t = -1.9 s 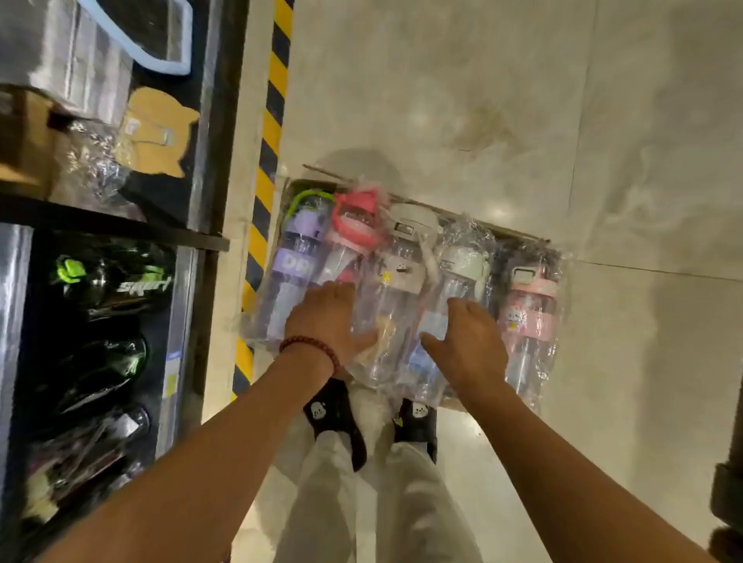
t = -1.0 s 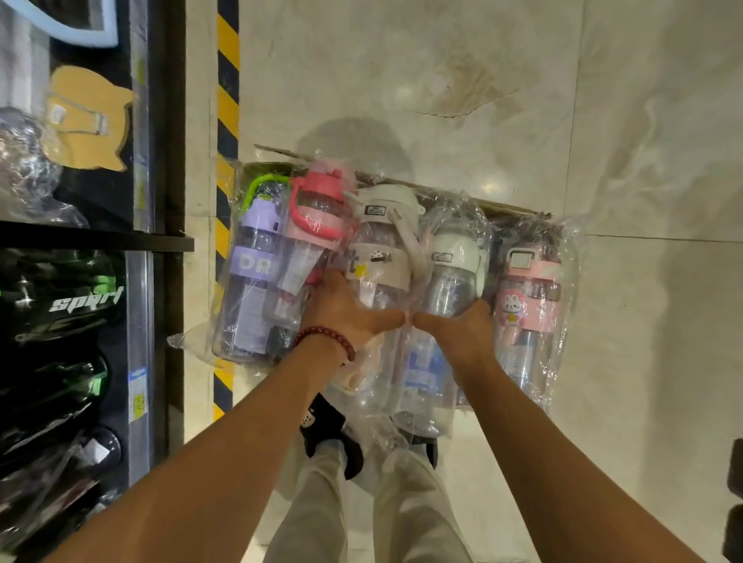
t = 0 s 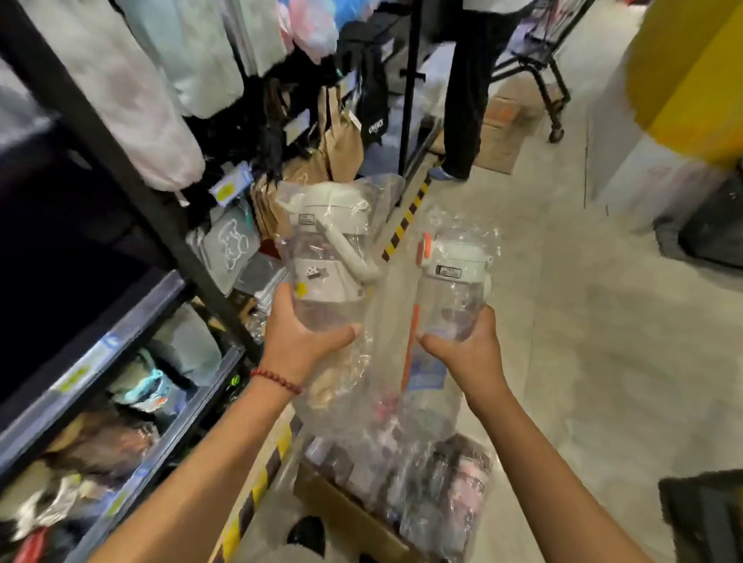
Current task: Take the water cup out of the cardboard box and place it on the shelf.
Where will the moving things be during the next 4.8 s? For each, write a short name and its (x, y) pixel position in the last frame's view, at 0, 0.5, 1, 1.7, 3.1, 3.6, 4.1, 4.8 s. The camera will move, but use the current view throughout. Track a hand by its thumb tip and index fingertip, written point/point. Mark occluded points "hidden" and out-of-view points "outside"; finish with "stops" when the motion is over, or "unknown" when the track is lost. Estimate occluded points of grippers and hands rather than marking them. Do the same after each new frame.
clear bottle with pale green lid and orange straw: (443, 331) (77, 360) hidden hidden hidden hidden hidden hidden
left hand: (366, 332)/(319, 285) outside unknown
right hand: (420, 334)/(456, 302) (4, 407)/(97, 293) unknown

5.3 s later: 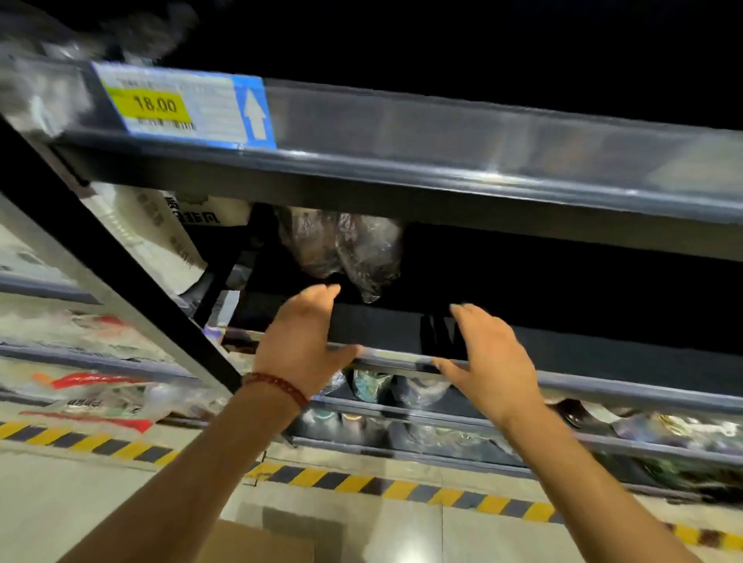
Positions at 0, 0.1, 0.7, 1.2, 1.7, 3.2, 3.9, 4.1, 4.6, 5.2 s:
left hand: (363, 337)/(337, 282) (396, 397)/(380, 324) outside outside outside outside outside outside unknown
right hand: (433, 356)/(451, 307) (472, 433)/(493, 367) outside outside outside outside unknown

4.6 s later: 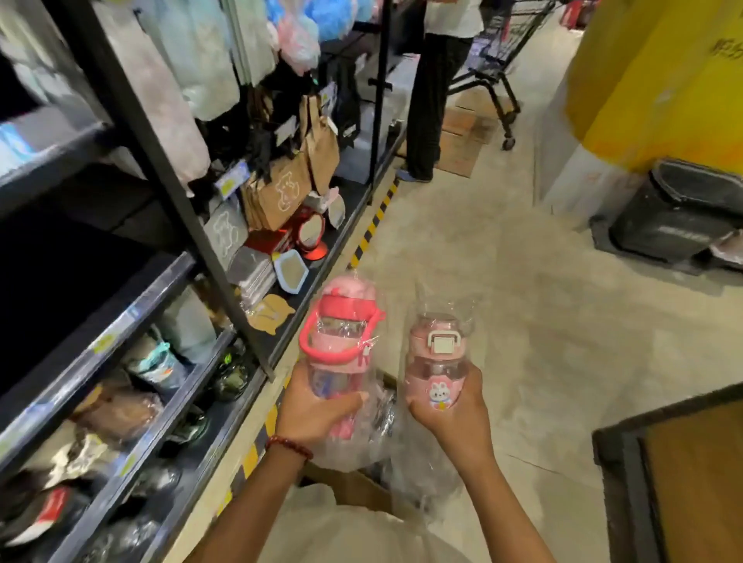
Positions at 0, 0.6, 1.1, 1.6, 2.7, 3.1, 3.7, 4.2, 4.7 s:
pink bottle with bright pink loop handle: (341, 362) outside outside hidden hidden hidden hidden hidden hidden
pale pink bottle with cartoon rabbit band: (435, 392) outside outside hidden hidden hidden hidden hidden hidden
left hand: (369, 401)/(336, 347) outside outside unknown
right hand: (405, 399)/(447, 361) outside/(281, 519) outside unknown

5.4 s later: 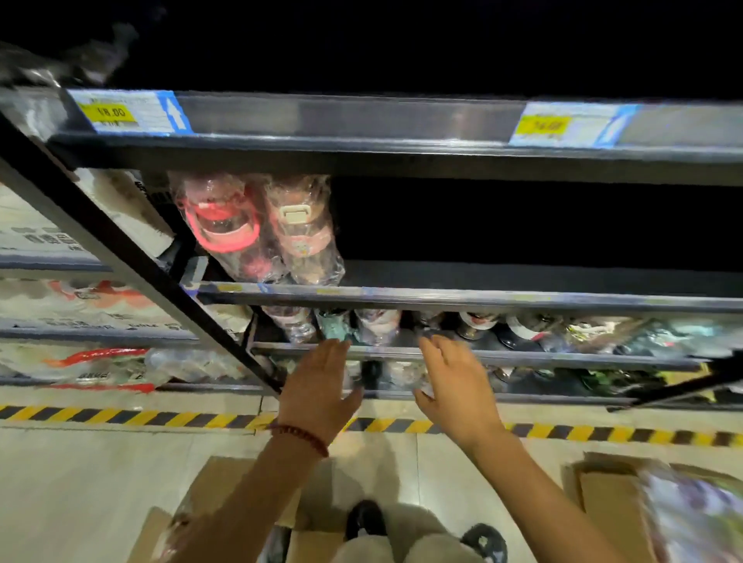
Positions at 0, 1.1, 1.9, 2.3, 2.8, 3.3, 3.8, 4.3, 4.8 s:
left hand: (362, 390)/(346, 339) outside outside outside outside outside outside outside outside
right hand: (413, 395)/(421, 346) outside outside outside outside outside outside outside outside

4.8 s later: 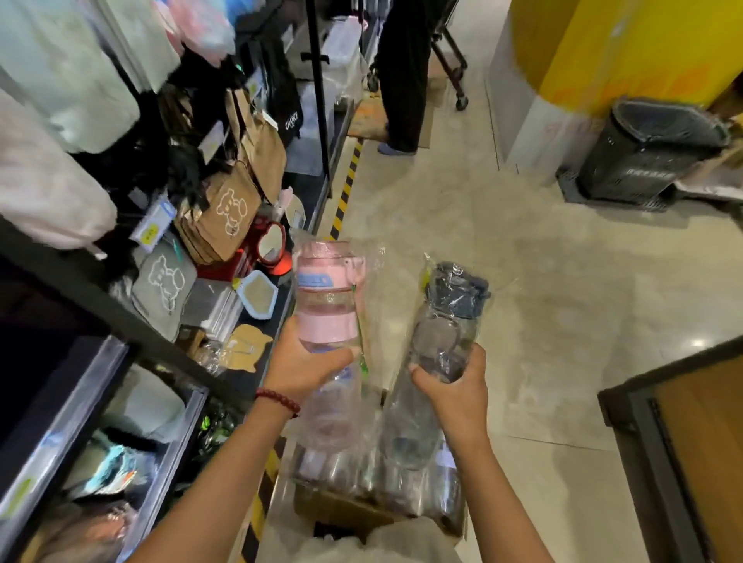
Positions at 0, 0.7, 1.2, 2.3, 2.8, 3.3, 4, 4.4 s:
pink bottle with blue latch: (329, 345) outside outside hidden hidden hidden hidden hidden
smoky gray bottle with dark lid: (433, 366) (373, 431) outside hidden outside hidden hidden hidden
left hand: (358, 356)/(341, 322) outside/(177, 522) outside unknown
right hand: (407, 365)/(452, 337) (340, 472)/(373, 372) outside unknown

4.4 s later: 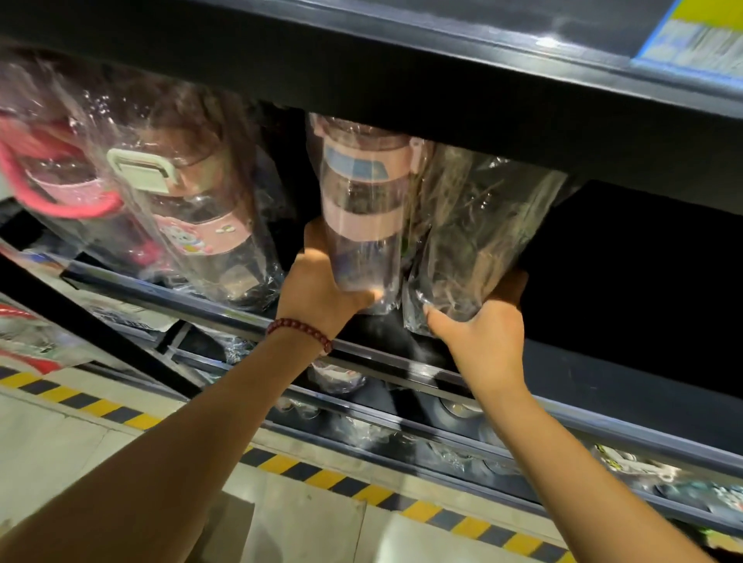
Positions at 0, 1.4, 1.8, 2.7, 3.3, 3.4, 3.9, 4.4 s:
pink bottle with blue latch: (365, 215) (350, 230) (350, 230) hidden hidden hidden hidden hidden
smoky gray bottle with dark lid: (476, 238) (438, 252) (438, 252) hidden hidden hidden hidden hidden
left hand: (380, 294)/(336, 234) outside/(458, 513) outside outside outside outside outside outside
right hand: (428, 303)/(462, 331) outside outside outside outside outside outside outside

